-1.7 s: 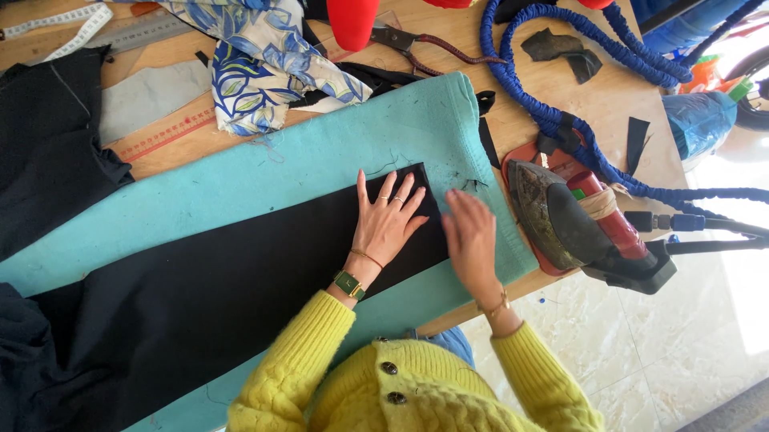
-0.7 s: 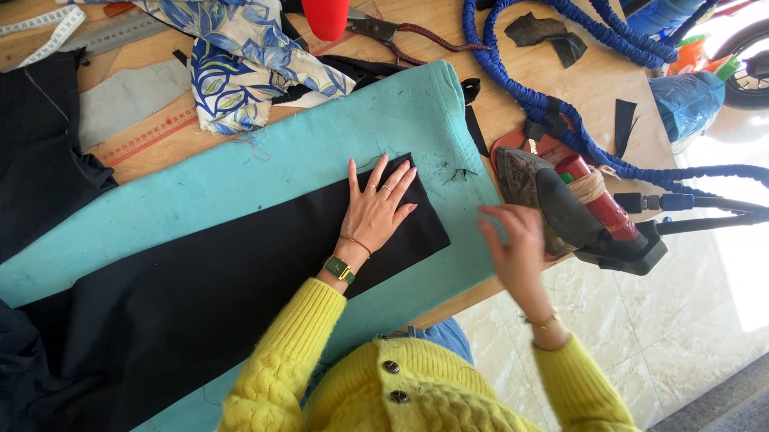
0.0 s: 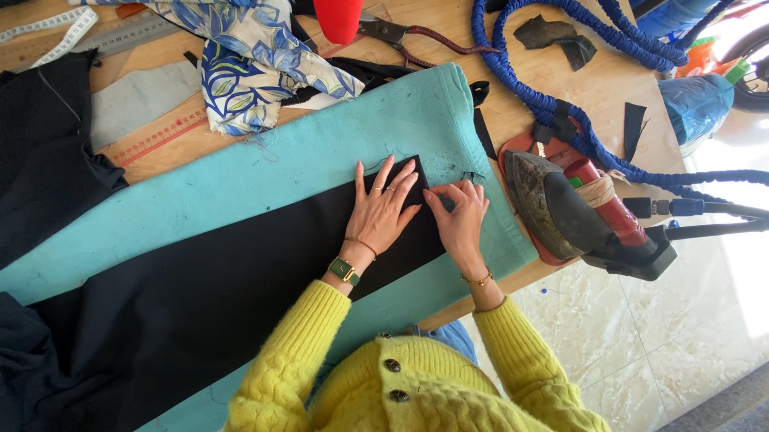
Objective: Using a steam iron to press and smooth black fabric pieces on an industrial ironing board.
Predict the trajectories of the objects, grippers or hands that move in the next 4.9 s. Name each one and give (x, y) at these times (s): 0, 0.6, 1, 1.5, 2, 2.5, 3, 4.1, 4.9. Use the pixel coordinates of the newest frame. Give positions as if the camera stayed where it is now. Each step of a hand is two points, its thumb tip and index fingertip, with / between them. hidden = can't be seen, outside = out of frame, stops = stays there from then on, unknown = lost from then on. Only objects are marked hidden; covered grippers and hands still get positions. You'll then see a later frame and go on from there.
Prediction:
steam iron with red handle: (577, 211) (577, 211) (577, 211) (577, 211) (564, 228) (478, 217) (463, 194) (435, 179) (328, 204)
left hand: (420, 205)/(416, 172) (414, 200)/(418, 171) (418, 201)/(420, 171) (419, 207)/(424, 176) (417, 206)/(422, 178) (413, 187)/(418, 172) (317, 201)/(311, 179) (200, 242)/(186, 246) (145, 260)/(132, 267)
right hand: (422, 193)/(431, 197) (419, 183)/(424, 192) (430, 202)/(426, 190) (563, 188)/(606, 157) (574, 212)/(588, 202) (463, 222)/(475, 196) (448, 197)/(457, 171) (420, 170)/(441, 148) (313, 215)/(333, 184)

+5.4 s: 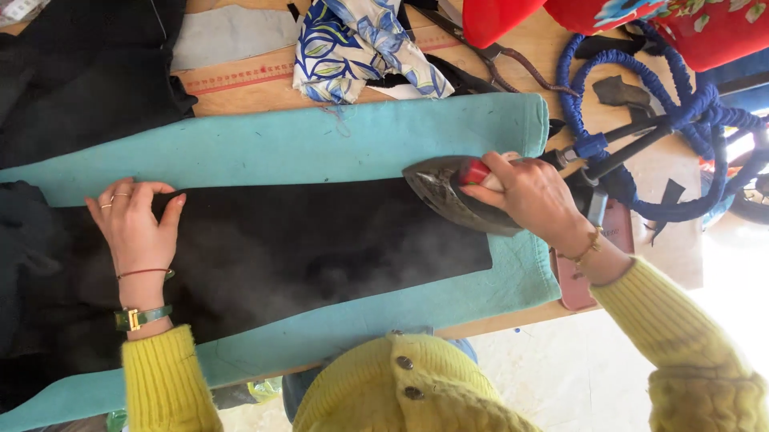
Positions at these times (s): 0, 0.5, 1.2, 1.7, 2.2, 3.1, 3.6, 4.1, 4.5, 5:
steam iron with red handle: (487, 192) (508, 242) (632, 253) stops
black trousers: (210, 266) (210, 266) (210, 266) (203, 268) (194, 278) (194, 247) (187, 250) stops
left hand: (182, 198)/(168, 195) (178, 200)/(167, 196) (172, 199)/(158, 196) (165, 221)/(144, 211) (146, 226)/(130, 212) (115, 309)/(123, 309) (343, 243)/(336, 204) (370, 243)/(362, 198) (418, 201)/(418, 160) (425, 194)/(425, 152)
right hand: (465, 194)/(495, 175) (490, 250)/(519, 237) (645, 230)/(662, 242) (532, 204)/(527, 182) (470, 186)/(474, 179) (459, 243)/(455, 234) (417, 220)/(428, 186) (417, 216)/(432, 177) (417, 197)/(433, 157) (418, 198)/(433, 157)

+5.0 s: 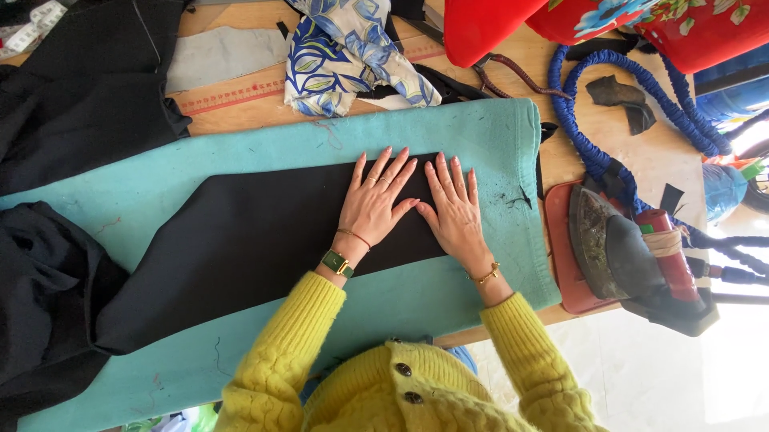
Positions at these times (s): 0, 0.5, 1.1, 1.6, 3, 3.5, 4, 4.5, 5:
steam iron with red handle: (632, 254) (623, 251) (565, 253) (351, 225) (438, 199) (474, 252) (447, 198) (375, 227) (461, 246)
left hand: (420, 201)/(418, 160) (385, 253)/(364, 208) (294, 263)/(264, 229) (278, 268)/(256, 233) (267, 268)/(250, 234) stops
right hand: (413, 205)/(426, 164) (634, 232)/(676, 218) (576, 245)/(593, 228) (328, 236)/(342, 212) (425, 207)/(444, 184) (462, 277)/(479, 250) (432, 199)/(456, 175) (352, 245)/(374, 217) (449, 269)/(468, 245)

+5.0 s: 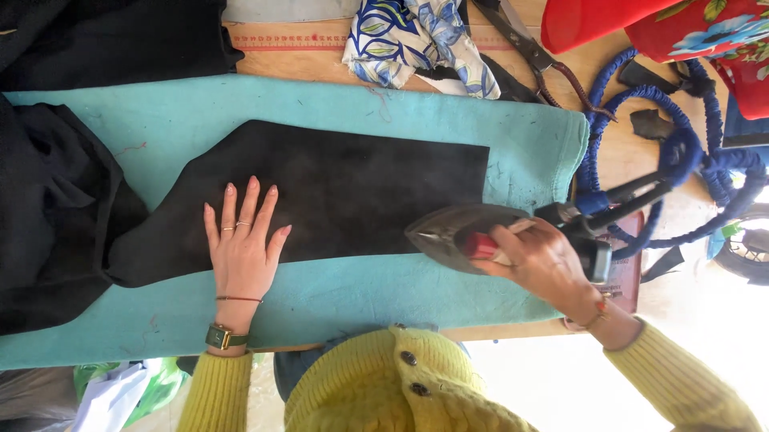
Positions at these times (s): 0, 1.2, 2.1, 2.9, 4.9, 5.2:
steam iron with red handle: (490, 242) (518, 208) (644, 296) (634, 297) stops
black trousers: (195, 214) (195, 214) (195, 214) (195, 214) (71, 26) (100, 199)
left hand: (287, 226)/(278, 189) (284, 229)/(270, 191) (285, 229)/(269, 189) (199, 302)/(183, 289) outside outside
right hand: (475, 262)/(498, 242) (508, 188)/(544, 186) (666, 278)/(682, 286) (514, 238)/(516, 219) (584, 129)/(582, 127) (519, 222)/(519, 224)

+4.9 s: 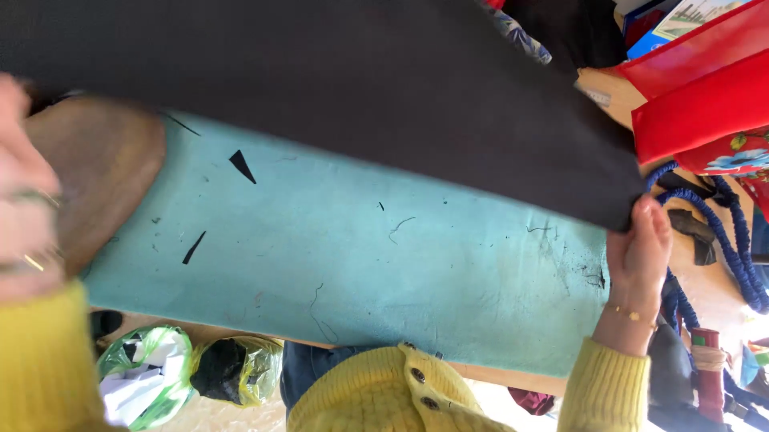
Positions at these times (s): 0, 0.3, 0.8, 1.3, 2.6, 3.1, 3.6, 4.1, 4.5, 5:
steam iron with red handle: (687, 374) (687, 374) (687, 374) (687, 374) (687, 374) (670, 353) (666, 356) (502, 260) (436, 197) (500, 268)
black trousers: (324, 72) (262, 187) (272, 205) (279, 201) (268, 203) stops
left hand: (26, 104)/(31, 102) (138, 227)/(148, 252) (244, 210)/(235, 202) (296, 147)/(281, 145) (329, 184)/(339, 151) (378, 257)/(378, 218) (328, 247)/(320, 208) (346, 190)/(343, 157) (336, 179)/(336, 150) (336, 181)/(333, 150)
right hand: (641, 201)/(639, 199) (570, 280)/(569, 283) (579, 311)/(590, 309) (529, 265)/(546, 243) (480, 245)/(493, 216) (684, 322)/(718, 317) (691, 336)/(687, 341) (488, 264)/(512, 249) (411, 194)/(436, 176) (490, 286)/(511, 265)

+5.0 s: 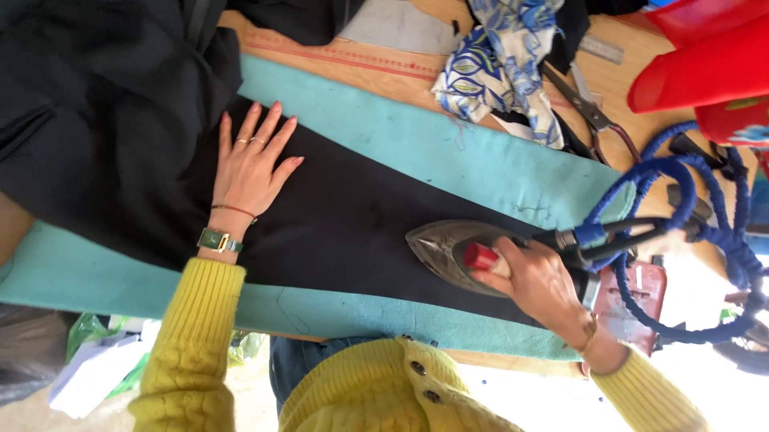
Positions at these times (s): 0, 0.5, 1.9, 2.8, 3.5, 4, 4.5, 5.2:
steam iron with red handle: (487, 259) (346, 225) (300, 284) (361, 188) (462, 281) (473, 308) (387, 297) (555, 316)
left hand: (302, 157)/(297, 119) (223, 239)/(221, 215) (143, 251)/(134, 272) (138, 258)/(133, 271) (136, 253)/(129, 267) (135, 254)/(132, 268) (134, 252)/(130, 266) (238, 254)/(202, 222)
right hand: (475, 279)/(499, 254) (329, 227)/(360, 203) (300, 290)/(322, 254) (346, 166)/(381, 140) (444, 299)/(473, 273) (459, 327)/(486, 306) (350, 317)/(384, 283) (526, 317)/(559, 306)

